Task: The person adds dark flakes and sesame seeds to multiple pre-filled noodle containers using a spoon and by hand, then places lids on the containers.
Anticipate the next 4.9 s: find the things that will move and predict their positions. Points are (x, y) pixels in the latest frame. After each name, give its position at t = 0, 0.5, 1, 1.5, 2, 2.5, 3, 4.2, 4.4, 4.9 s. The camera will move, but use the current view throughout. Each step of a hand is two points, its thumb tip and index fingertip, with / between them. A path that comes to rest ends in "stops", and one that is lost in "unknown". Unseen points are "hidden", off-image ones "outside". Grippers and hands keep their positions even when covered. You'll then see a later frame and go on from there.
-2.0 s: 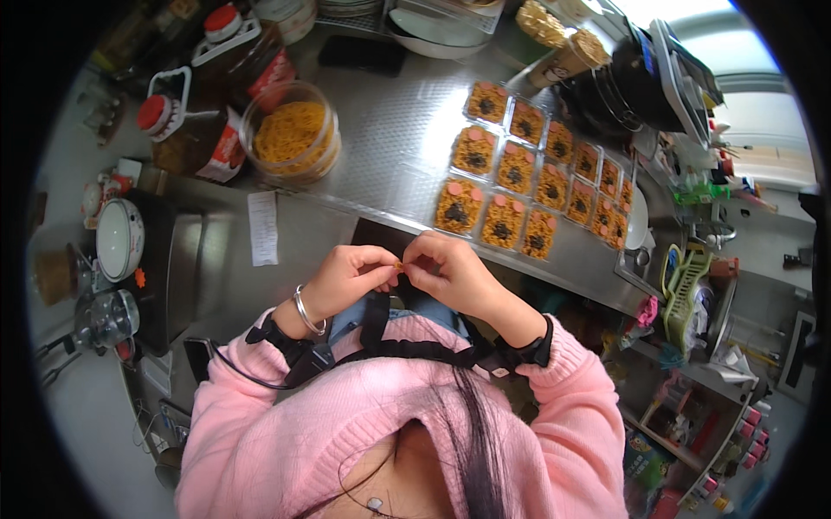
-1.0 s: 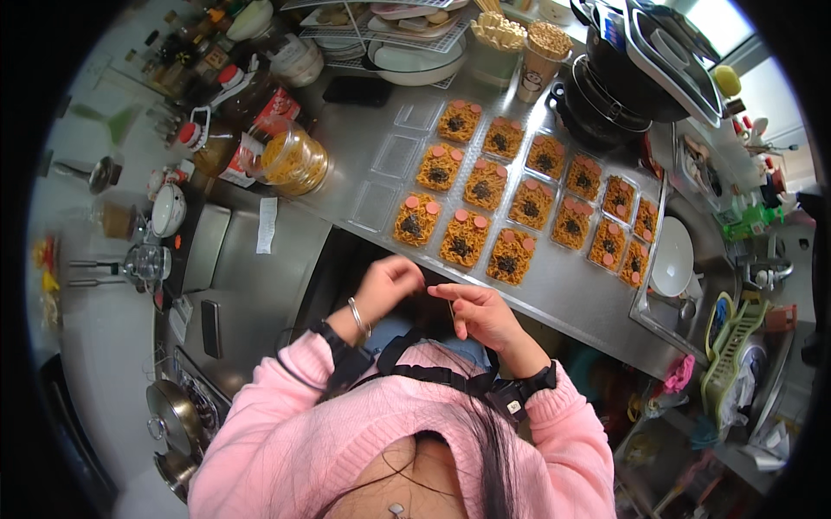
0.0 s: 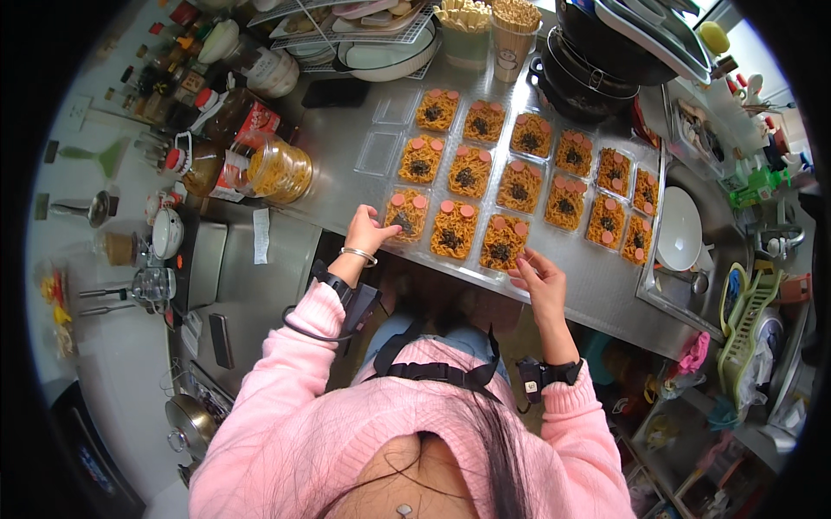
clear clamshell box of noodles: (405, 215) (405, 234) (365, 335) (340, 333) (344, 279) (279, 250) (276, 241) (257, 247) stops
thin yellow rubber band: hidden hidden (372, 285) (317, 311) (344, 278) hidden hidden hidden hidden hidden
thin yellow rubber band: hidden hidden hidden hidden hidden hidden hidden (349, 277) (417, 277) hidden
left hand: (396, 225)/(375, 216) (387, 247)/(389, 238) (360, 286)/(378, 273) (300, 318)/(295, 315) (311, 283)/(309, 268) (270, 286)/(255, 273) (285, 254)/(255, 235) (364, 265)/(364, 268) (401, 273)/(404, 266) (411, 225)/(416, 232)
right hand: (519, 260)/(523, 248) (479, 258)/(484, 231) (377, 330)/(356, 278) (355, 329)/(332, 279) (348, 259)/(354, 247) (284, 230)/(291, 231) (273, 159)/(275, 157) (342, 271)/(330, 269) (431, 284)/(423, 262) (534, 260)/(549, 245)

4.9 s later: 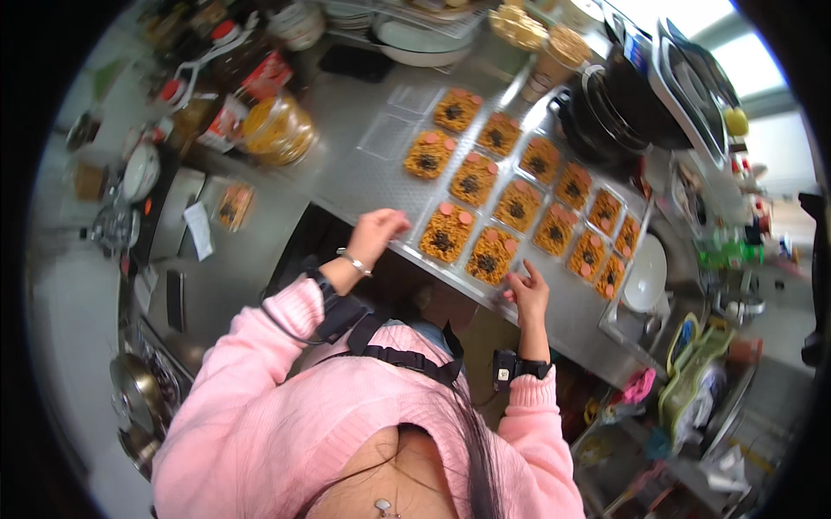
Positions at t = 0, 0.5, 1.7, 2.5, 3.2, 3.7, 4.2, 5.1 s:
clear clamshell box of noodles: (445, 232) (462, 227) (457, 243) (398, 333) (253, 220) (228, 205) stops
left hand: (403, 217)/(406, 225) (467, 231)/(445, 223) (448, 236)/(446, 211) (399, 272)/(407, 265) (243, 221)/(247, 212) (233, 216)/(230, 213) (209, 222)/(201, 216) (299, 155)/(311, 152)
right hand: (511, 275)/(525, 263) (521, 268)/(531, 253) (523, 238)/(519, 218) (431, 318)/(389, 263) (274, 191)/(280, 185) (246, 182)/(254, 171) (308, 111)/(312, 111) (305, 150)/(305, 154)

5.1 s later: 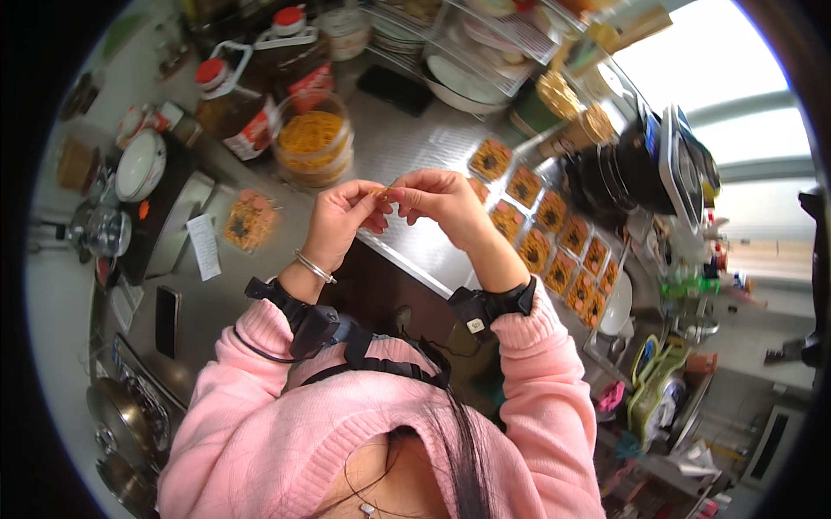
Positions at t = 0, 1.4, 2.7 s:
clear clamshell box of noodles: hidden (495, 294) (413, 345)
thin yellow rubber band: (387, 192) hidden (430, 300)
thin yellow rubber band: (387, 192) (439, 244) (439, 244)
left hand: (379, 193)/(388, 192) (448, 257)/(451, 266) (408, 289)/(424, 283)
right hand: (396, 192)/(389, 194) (515, 306)/(514, 296) (438, 341)/(407, 287)

